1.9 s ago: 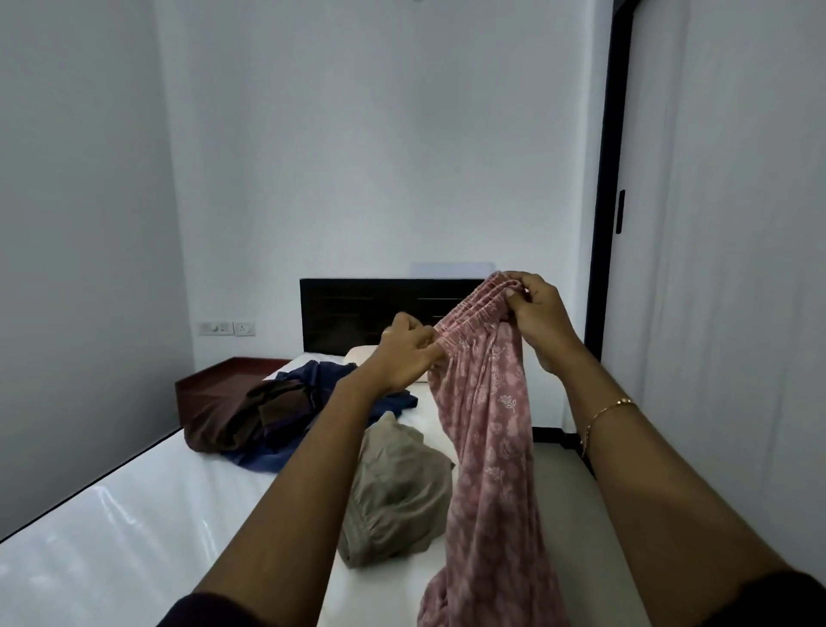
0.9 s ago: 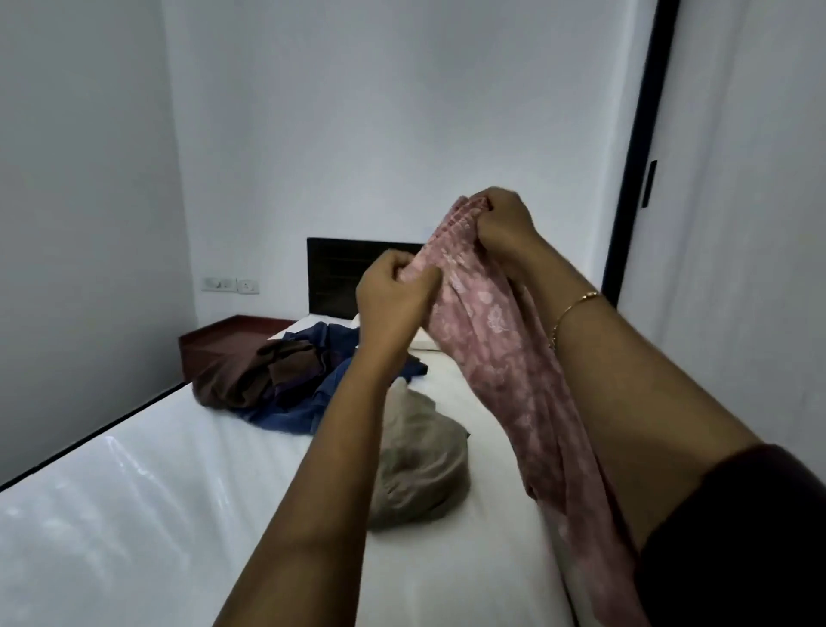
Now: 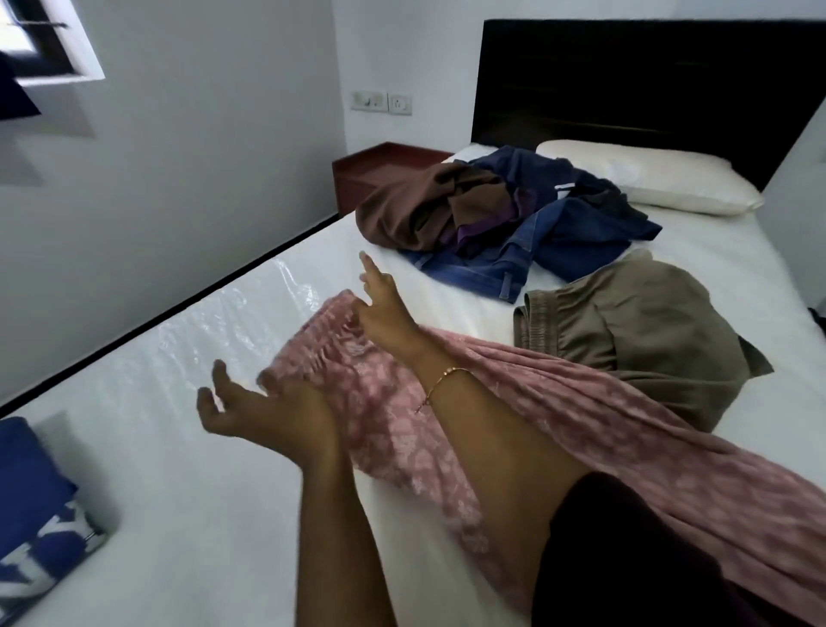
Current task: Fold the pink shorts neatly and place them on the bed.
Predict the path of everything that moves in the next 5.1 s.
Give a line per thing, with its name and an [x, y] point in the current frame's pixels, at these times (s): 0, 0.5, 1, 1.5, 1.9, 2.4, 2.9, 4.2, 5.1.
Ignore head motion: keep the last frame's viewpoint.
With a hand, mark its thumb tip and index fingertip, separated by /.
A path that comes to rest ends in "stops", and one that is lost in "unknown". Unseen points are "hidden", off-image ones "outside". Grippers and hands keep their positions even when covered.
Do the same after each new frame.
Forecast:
pink patterned shorts: [568, 427] [555, 497] [497, 478] [471, 451] [514, 467] [596, 526] [584, 509] [645, 582] [669, 597]
khaki trousers: [639, 334] [639, 334] [642, 305] [645, 295] [654, 305] stops
left hand: [265, 374]/[226, 357] [575, 444]/[551, 378] [605, 536]/[577, 414] [570, 510]/[563, 415] [662, 524]/[624, 429] outside/[777, 529] outside/[816, 583] [558, 491]/[541, 458] [533, 479]/[542, 475]
right hand: [353, 299]/[353, 265] [571, 374]/[560, 373] [578, 357]/[603, 327] [592, 327]/[611, 311] [671, 436]/[688, 436] outside outside outside/[722, 620] outside

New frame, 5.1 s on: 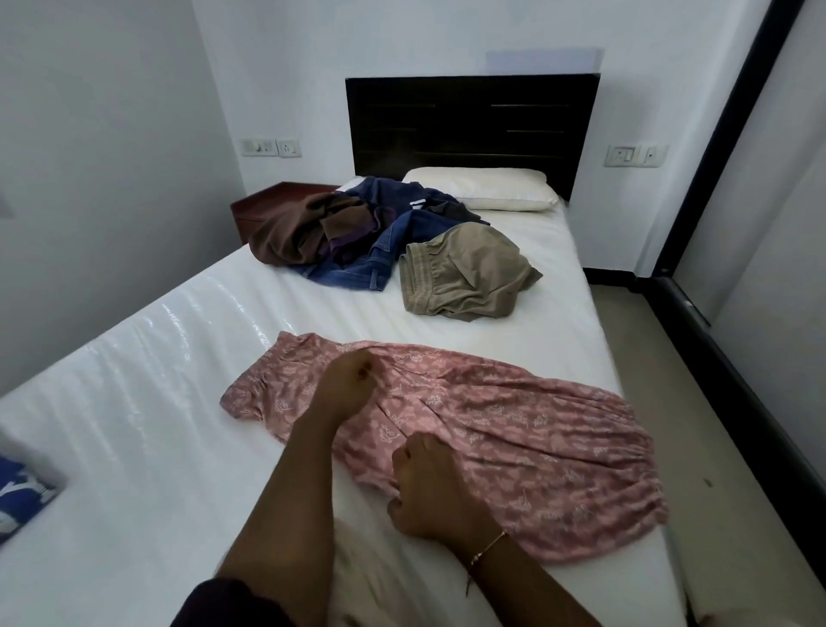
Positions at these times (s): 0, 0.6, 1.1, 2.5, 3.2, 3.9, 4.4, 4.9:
pink patterned shorts: [452, 427] [438, 407] [418, 399] [383, 392] [410, 402] [366, 410] [376, 406] [395, 418]
left hand: [370, 381]/[379, 380] [399, 389]/[394, 393] [482, 411]/[482, 396] [488, 404]/[489, 375] [527, 424]/[531, 411] [412, 375]/[421, 376] [464, 404]/[444, 385] [410, 368]/[425, 378]
right hand: [394, 515]/[401, 494] [471, 394]/[464, 386] [486, 414]/[487, 414] [485, 407]/[489, 388] [532, 374]/[526, 377] [472, 385]/[479, 376] [470, 398]/[497, 389] [405, 364]/[426, 336]

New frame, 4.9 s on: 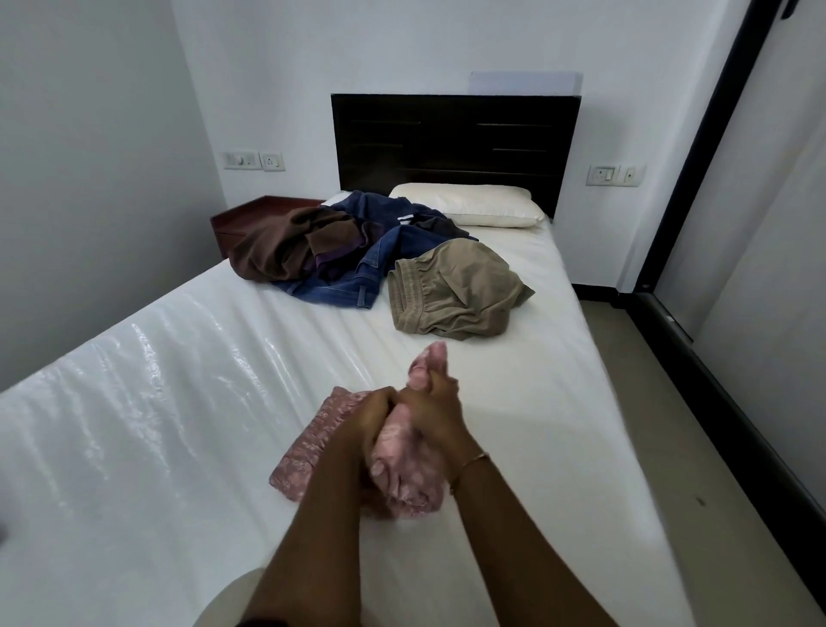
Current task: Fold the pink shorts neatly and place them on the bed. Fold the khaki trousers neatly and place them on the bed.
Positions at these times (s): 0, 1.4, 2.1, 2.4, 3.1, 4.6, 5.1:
pink patterned shorts: [387, 446] [366, 405] [296, 427] [259, 438] outside hidden hidden
khaki trousers: [457, 288] [457, 288] [457, 288] [457, 288] [457, 288] [504, 236] outside
left hand: [402, 390]/[419, 400] [336, 390]/[342, 410] unknown
right hand: [397, 387]/[419, 356] [351, 496]/[364, 439] unknown

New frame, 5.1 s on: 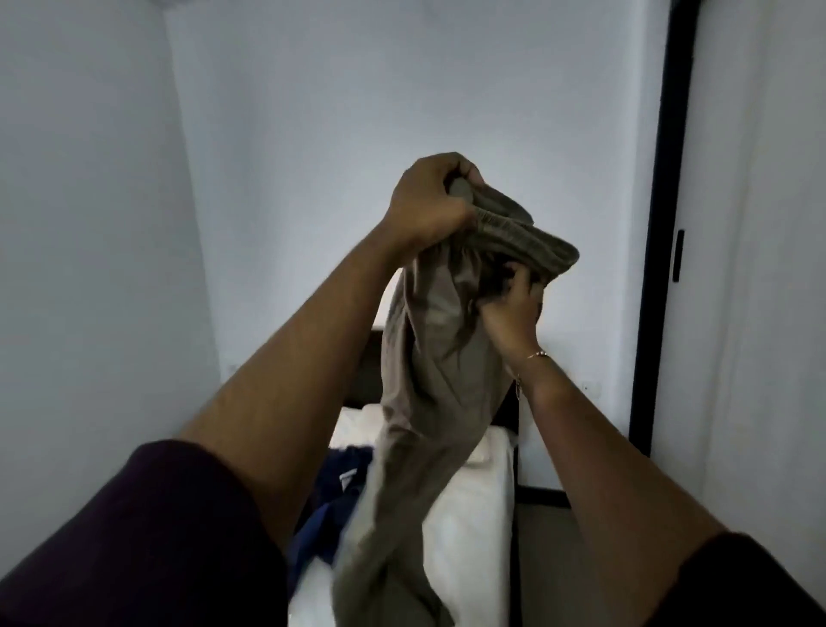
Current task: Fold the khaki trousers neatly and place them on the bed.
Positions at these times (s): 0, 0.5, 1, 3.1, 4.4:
khaki trousers: [429, 394] [454, 373] [356, 443] [333, 440] [485, 376]
left hand: [464, 221]/[484, 194] outside/[401, 20] [305, 238]/[330, 260] [266, 158]/[276, 178] [569, 83]/[540, 78]
right hand: [482, 291]/[508, 268] [470, 182]/[464, 168] [348, 216]/[340, 232] [342, 226]/[333, 236] [591, 273]/[543, 285]

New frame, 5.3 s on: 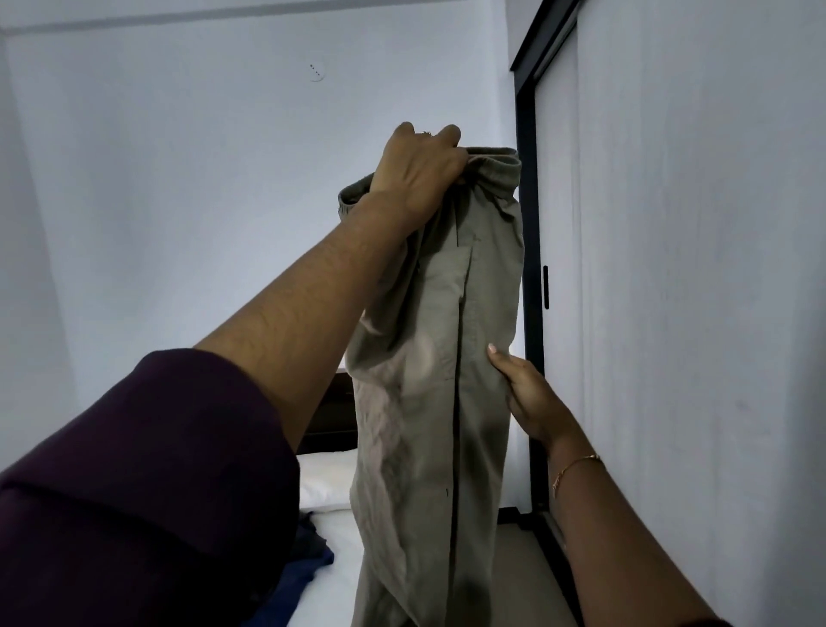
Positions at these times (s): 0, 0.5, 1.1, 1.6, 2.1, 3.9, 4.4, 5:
khaki trousers: [429, 401] [484, 433] [451, 531] outside outside outside outside outside
left hand: [438, 153]/[437, 165] [408, 248]/[387, 248] [394, 411]/[371, 421] outside outside outside outside outside
right hand: [485, 348]/[464, 352] [548, 330]/[558, 353] [522, 487]/[522, 479] outside outside outside unknown

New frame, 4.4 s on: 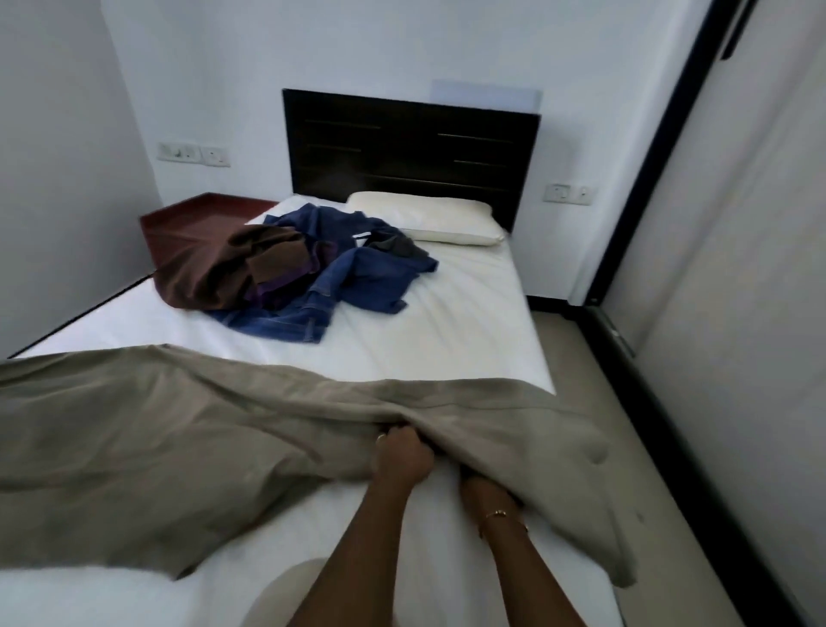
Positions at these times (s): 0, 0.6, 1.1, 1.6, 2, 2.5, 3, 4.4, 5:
khaki trousers: [284, 433] [306, 419] [307, 432] [304, 444] [305, 453] [288, 460] [317, 408] [347, 461] [358, 440]
left hand: [421, 443]/[407, 431] [430, 420]/[435, 406] [438, 442]/[447, 428] [486, 421]/[472, 400] [487, 467]/[483, 495] [410, 412]/[407, 408] [425, 329]/[423, 313] [391, 458]/[386, 441] [393, 344]/[387, 359]

